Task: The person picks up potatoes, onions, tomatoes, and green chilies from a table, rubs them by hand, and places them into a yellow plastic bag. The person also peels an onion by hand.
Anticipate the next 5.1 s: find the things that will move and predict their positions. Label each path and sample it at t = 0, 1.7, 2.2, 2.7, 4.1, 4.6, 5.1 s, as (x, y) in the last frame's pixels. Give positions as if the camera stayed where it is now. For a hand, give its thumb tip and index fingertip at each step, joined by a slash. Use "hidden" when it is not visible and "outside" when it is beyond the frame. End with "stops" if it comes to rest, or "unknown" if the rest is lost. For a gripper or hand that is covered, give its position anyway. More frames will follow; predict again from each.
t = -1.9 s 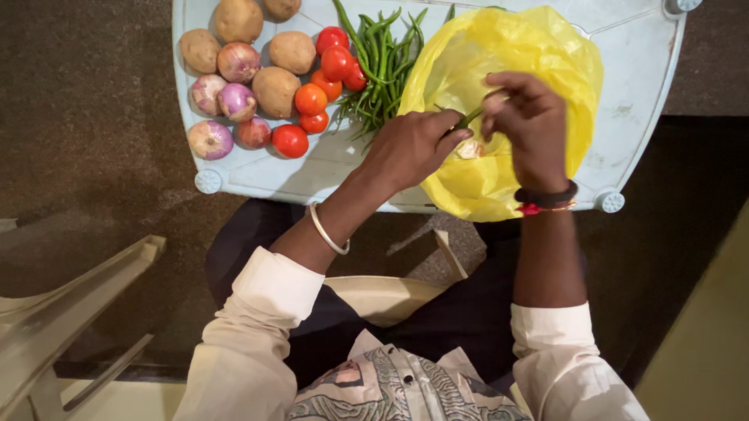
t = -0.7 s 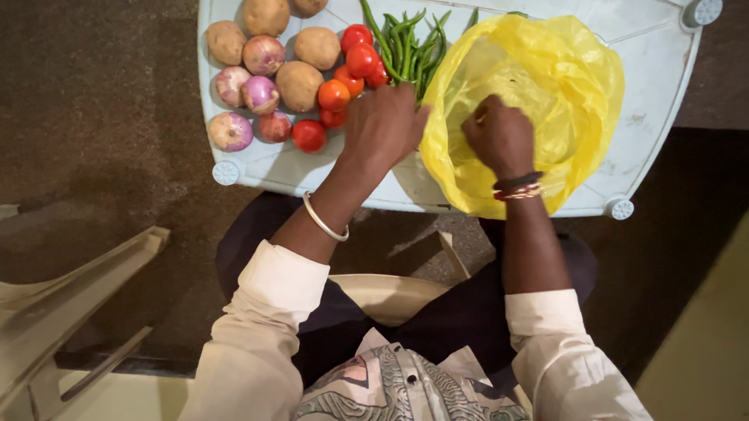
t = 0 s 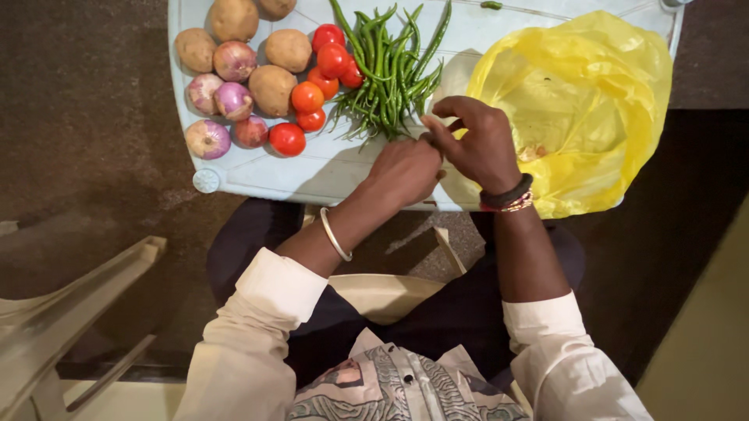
smooth tan potato: hidden hidden hidden hidden (466, 113) (454, 112) (438, 129)
right hand: (427, 117)/(436, 109) (544, 98)/(522, 66) (521, 94)/(514, 71) (549, 100)/(551, 86) (504, 72)/(463, 97) (498, 72)/(437, 114) (484, 86)/(417, 111)

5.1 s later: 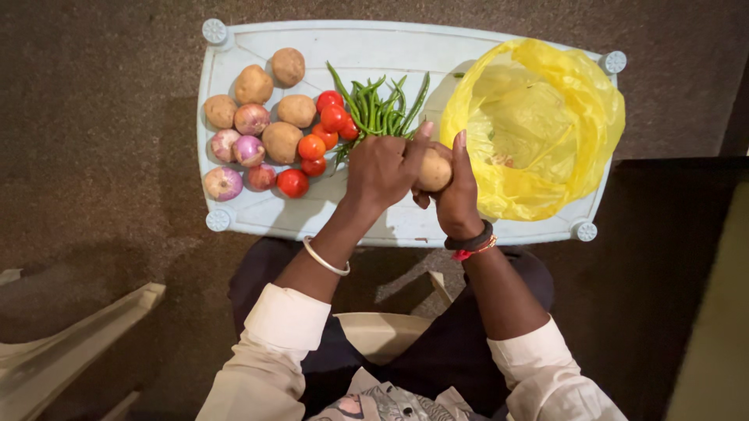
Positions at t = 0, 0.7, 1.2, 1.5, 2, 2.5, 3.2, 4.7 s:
smooth tan potato: (431, 168) (422, 145) (422, 149) (416, 146) (430, 152) (383, 127) (436, 166) (450, 108)
small round potato: (287, 67) (287, 67) (287, 67) (287, 67) (287, 67) (287, 67) (287, 67) (290, 49)
left hand: (432, 129)/(417, 161) (428, 114)/(423, 148) (439, 118)/(425, 152) (430, 120)/(420, 149) (448, 124)/(428, 153) (387, 107)/(395, 116) (429, 131)/(412, 162) (305, 76)/(295, 38)
right hand: (467, 132)/(412, 155) (442, 342)/(421, 323) (454, 368)/(435, 344) (454, 335)/(430, 303) (381, 292)/(364, 263) (397, 215)/(402, 183) (459, 142)/(422, 155) (471, 145)/(479, 144)

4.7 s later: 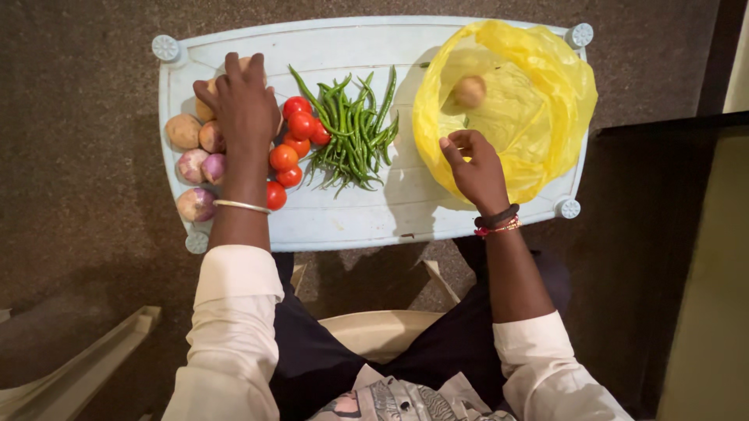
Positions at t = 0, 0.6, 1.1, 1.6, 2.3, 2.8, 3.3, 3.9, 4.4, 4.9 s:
yellow plastic bag: (506, 111) (490, 111) (483, 127) (484, 124) (488, 103) (488, 103) (486, 102) (489, 105) (474, 118) (474, 118)
small round potato: (249, 70) (270, 61) (365, 146) (388, 163) (407, 180) (473, 123) hidden hidden hidden hidden
left hand: (272, 93)/(257, 57) (292, 82)/(268, 34) (377, 153)/(365, 112) (396, 163)/(396, 143) (408, 146)/(413, 155) (424, 149)/(419, 139) (419, 141)/(411, 137) (432, 141)/(448, 126) (422, 156)/(411, 146) (260, 103)/(229, 76)
right hand: (442, 143)/(451, 141) (420, 168)/(443, 142) (445, 167)/(446, 151) (483, 125)/(539, 88) (417, 140)/(404, 138) (492, 102)/(469, 109) (510, 110)/(496, 106) (497, 110)/(492, 97) (483, 122)/(521, 96) (461, 139)/(485, 125)

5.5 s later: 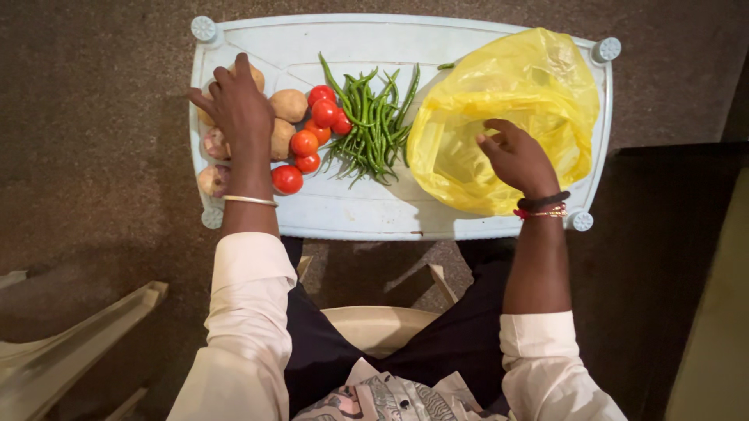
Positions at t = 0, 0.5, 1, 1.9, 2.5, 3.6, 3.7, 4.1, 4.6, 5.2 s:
yellow plastic bag: (504, 123) (531, 116) (522, 116) (508, 113) stops
large oval potato: (246, 82) (264, 68) (280, 72) (307, 80) (330, 89) (435, 162) (433, 158) (435, 166) (440, 157) (439, 160)
left hand: (250, 92)/(239, 55) (283, 89)/(256, 41) (297, 96)/(273, 46) (320, 105)/(303, 54) (343, 105)/(322, 61) (435, 143)/(428, 152) (430, 137)/(422, 153) (451, 183)/(433, 151) (456, 186)/(434, 137) (452, 178)/(435, 148)
right hand: (480, 137)/(491, 123) (497, 114)/(505, 101) (502, 112)/(513, 112) (493, 114)/(527, 86) (477, 123)/(494, 103) (456, 131)/(418, 149) (458, 132)/(417, 141) (469, 132)/(420, 148) (479, 131)/(425, 165) (468, 128)/(426, 160)

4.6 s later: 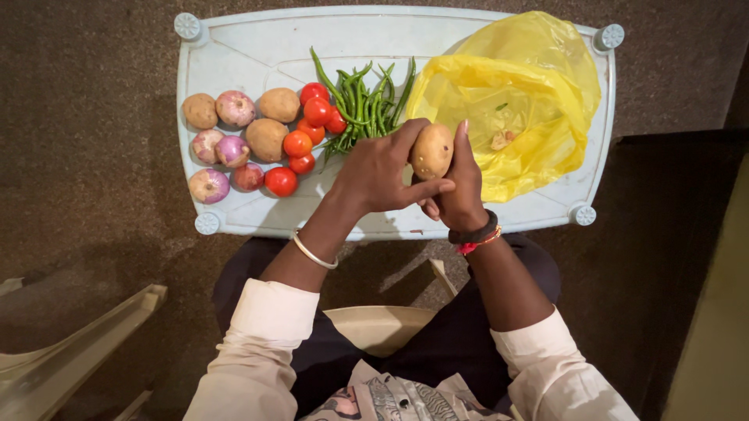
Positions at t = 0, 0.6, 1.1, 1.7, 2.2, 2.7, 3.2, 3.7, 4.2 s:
large oval potato: (432, 152) (431, 154) (486, 130) (504, 112) (522, 94) hidden hidden hidden hidden
tan oval potato: (279, 105) (279, 105) (279, 105) (279, 105) (286, 98) (287, 105) (287, 102) (288, 89) (409, 167)
left hand: (448, 181)/(425, 131) (444, 173)/(426, 142) (422, 144)/(399, 158) (351, 109)/(345, 112) (283, 112)/(283, 89) (284, 118)/(281, 96) (285, 119)/(281, 91) (298, 110)/(282, 75) (405, 129)/(401, 149)
right hand: (471, 123)/(417, 159) (460, 120)/(419, 155) (515, 117)/(484, 121) (552, 111)/(543, 102) (501, 117)/(488, 114) (562, 102)/(536, 97) (569, 106)/(542, 96) (572, 102)/(544, 87) (449, 143)/(414, 145)

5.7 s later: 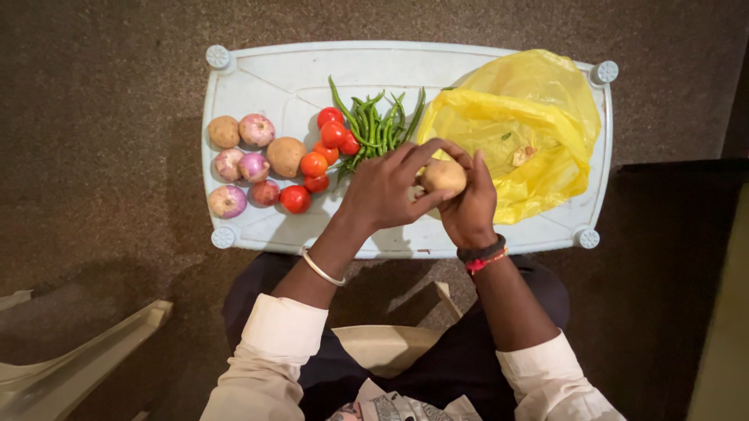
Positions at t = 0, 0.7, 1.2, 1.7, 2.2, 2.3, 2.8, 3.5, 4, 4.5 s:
tan oval potato: (444, 178) (465, 171) (404, 166) (406, 169) (452, 166) (413, 164) (443, 162) (458, 169) (466, 173) (533, 141)
left hand: (447, 191)/(436, 143) (427, 152)/(415, 126) (412, 139)/(418, 131) (397, 125)/(410, 133) (394, 122)/(418, 139) (396, 125)/(415, 144) (399, 121)/(417, 132) (416, 139)/(422, 149) (429, 159)/(447, 156) (395, 138)/(388, 141)
right hand: (482, 152)/(436, 146) (500, 144)/(464, 142) (476, 149)/(442, 147) (488, 153)/(444, 142) (487, 150)/(453, 146) (494, 155)/(448, 154) (487, 147)/(441, 139) (443, 158)/(438, 144) (493, 145)/(464, 151) (562, 149)/(540, 140)

